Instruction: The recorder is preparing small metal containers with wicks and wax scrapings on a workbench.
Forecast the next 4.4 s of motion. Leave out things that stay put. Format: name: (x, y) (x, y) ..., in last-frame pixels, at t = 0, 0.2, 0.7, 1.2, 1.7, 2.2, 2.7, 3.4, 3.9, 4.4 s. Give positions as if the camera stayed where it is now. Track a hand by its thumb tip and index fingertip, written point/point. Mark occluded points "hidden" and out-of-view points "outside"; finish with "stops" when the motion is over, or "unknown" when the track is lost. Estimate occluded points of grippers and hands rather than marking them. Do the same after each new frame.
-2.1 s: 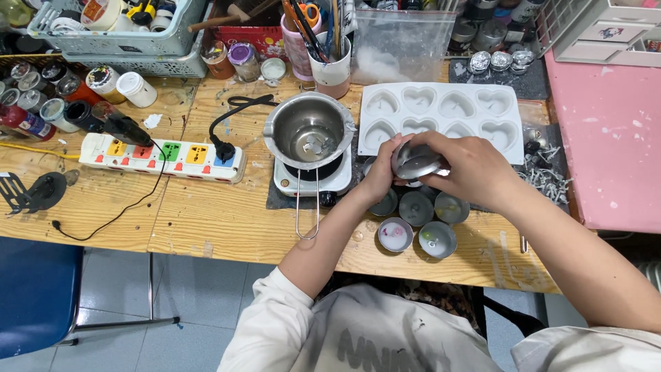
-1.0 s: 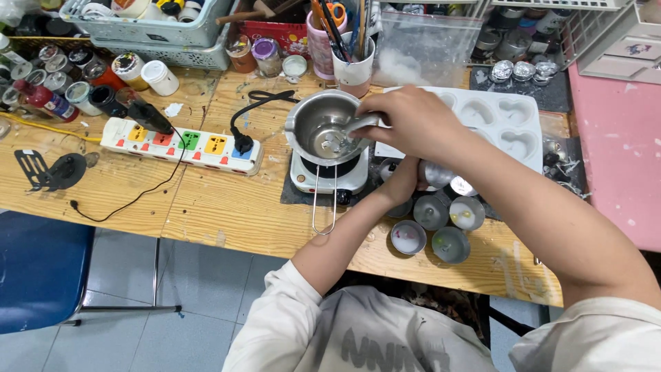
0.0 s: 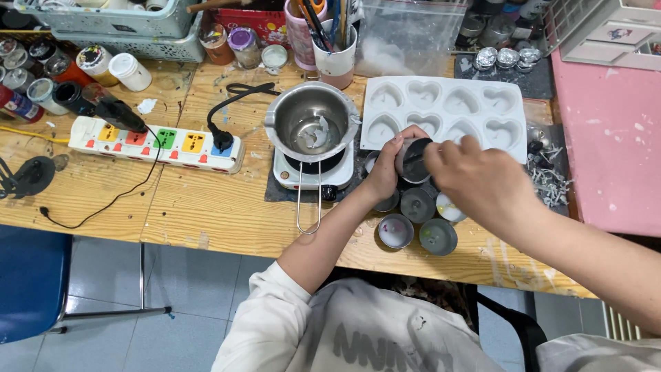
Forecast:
metal spoon: (421, 158) (423, 158) (425, 157) (422, 157) (344, 98) (447, 118) (448, 122) hidden hidden hidden
small metal tin with wax residue: (414, 160) (414, 166) (417, 159) (411, 153) (408, 155) (418, 146) (422, 147) (398, 144) (397, 153) (411, 162)
left hand: (399, 135)/(425, 147) (405, 136)/(426, 161) (400, 133)/(423, 150) (385, 131)/(417, 140) (389, 135)/(411, 152) (388, 148)/(410, 122) (400, 136)/(431, 143) (382, 143)/(403, 130) (379, 139)/(409, 141) (387, 149)/(412, 140)
right hand: (457, 168)/(453, 155) (452, 178)/(448, 169) (434, 163)/(436, 166) (419, 156)/(433, 185) (337, 117)/(366, 89) (456, 127)/(464, 103) (452, 141)/(462, 115) (424, 157)/(427, 158) (423, 168)/(428, 171) (448, 161)/(450, 162)

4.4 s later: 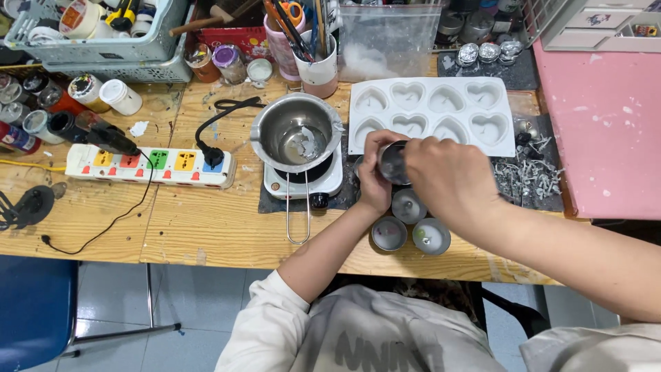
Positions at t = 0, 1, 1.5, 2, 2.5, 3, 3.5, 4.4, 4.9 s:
metal spoon: hidden hidden hidden (408, 158) (332, 104) (322, 100) (330, 101) (441, 149) (511, 191)
small metal tin with wax residue: (395, 162) (400, 163) (408, 168) (399, 155) (396, 158) (398, 159) (400, 155) (414, 166) (493, 209)
left hand: (370, 151)/(394, 141) (387, 135)/(409, 146) (393, 142)/(411, 155) (372, 136)/(393, 136) (374, 137)/(391, 133) (375, 136)/(395, 144) (374, 131)/(400, 132) (398, 146)/(421, 142) (434, 180)/(438, 172)
right hand: (428, 159)/(431, 160) (425, 177)/(428, 176) (420, 174)/(435, 175) (411, 157)/(428, 173) (329, 110)/(357, 106) (310, 113)/(343, 88) (329, 116)/(341, 83) (442, 162)/(441, 147) (512, 202)/(514, 194)

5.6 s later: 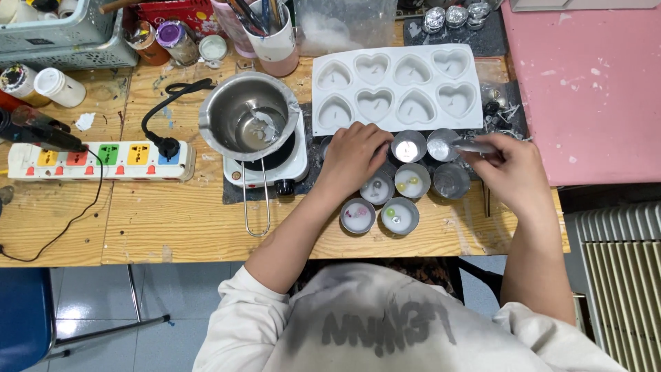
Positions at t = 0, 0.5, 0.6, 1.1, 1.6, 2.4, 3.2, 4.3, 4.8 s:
metal spoon: (476, 147) (431, 164) (425, 167) (432, 161) (455, 154) (389, 181) (518, 102) (404, 162) (405, 165)
small metal tin with wax and yellow bead: (411, 181) (411, 181) (411, 181) (412, 176) (425, 163) (387, 147) (376, 146) (387, 151) (386, 153)
left hand: (385, 150)/(387, 140) (393, 180)/(391, 161) (397, 182)/(396, 161) (387, 179)/(397, 158) (393, 182)/(395, 159) (367, 128)/(390, 136) (357, 124)/(385, 129) (369, 136)/(389, 136) (366, 136)/(388, 136)
right hand: (467, 153)/(471, 143) (436, 176)/(438, 163) (433, 173)/(434, 164) (434, 173)/(434, 159) (447, 163)/(453, 155) (403, 171)/(384, 150) (507, 117)/(518, 107) (401, 160)/(396, 139) (401, 162)/(398, 145)

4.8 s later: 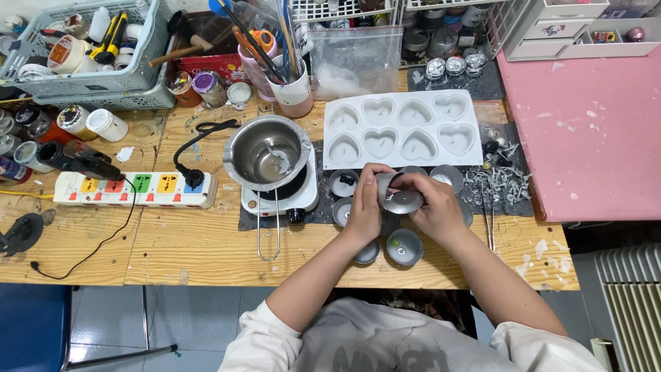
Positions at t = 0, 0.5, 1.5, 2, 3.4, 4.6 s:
metal spoon: (405, 202) (409, 193) (408, 196) (412, 193) (381, 174) (372, 180)
small metal tin with wax and yellow bead: (387, 190) (392, 191) (391, 193) (392, 198) (374, 185) (369, 186)
left hand: (369, 175)/(389, 175) (373, 176)/(394, 177) (374, 176)/(394, 181) (374, 177)/(395, 183) (358, 166)/(379, 179) (351, 167)/(371, 177)
right hand: (402, 198)/(398, 183) (404, 198)/(402, 164) (404, 199)/(397, 176) (407, 199)/(401, 180) (414, 192)/(400, 171) (404, 190)/(393, 176)

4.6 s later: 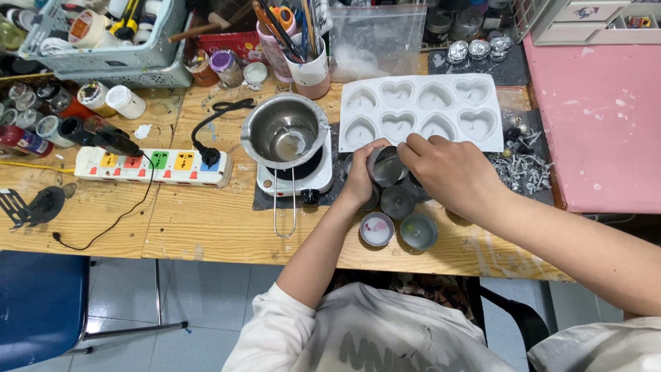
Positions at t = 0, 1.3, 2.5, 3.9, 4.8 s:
metal spoon: (393, 157) (395, 163) (433, 161) (402, 153) (383, 158)
left hand: (369, 146)/(389, 157) (370, 147)/(391, 158) (361, 145)/(386, 151) (362, 144)/(391, 141) (357, 142)/(387, 148)
right hand: (424, 168)/(414, 153) (407, 170)/(410, 164) (408, 165)/(405, 163) (432, 159)/(422, 147) (414, 171)/(411, 164)

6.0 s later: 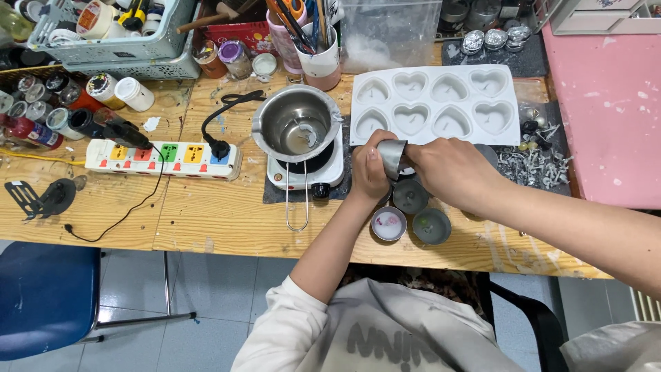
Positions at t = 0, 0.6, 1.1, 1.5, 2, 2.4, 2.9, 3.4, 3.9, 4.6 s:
metal spoon: hidden hidden hidden (393, 145) (313, 98) (322, 94) (408, 130) (383, 134) (391, 138) (382, 150)
small metal tin with wax and yellow bead: (391, 158) (399, 157) (403, 158) (386, 147) (392, 149) (393, 147) (392, 151) (383, 144) (384, 153) (378, 154)
left hand: (375, 147)/(395, 142) (379, 138)/(401, 148) (388, 144)/(406, 143) (357, 134)/(386, 134) (362, 132)/(388, 139) (364, 128)/(396, 141) (363, 138)/(398, 133) (354, 134)/(384, 131) (354, 140)/(387, 136) (353, 154)/(372, 134)
right hand: (425, 167)/(418, 164) (426, 166)/(425, 162) (412, 163)/(426, 184) (394, 140)/(410, 169) (310, 110)/(323, 94) (332, 97)/(351, 83) (432, 133)/(445, 131) (418, 145)/(403, 115) (427, 152)/(415, 133) (420, 160)/(413, 140)

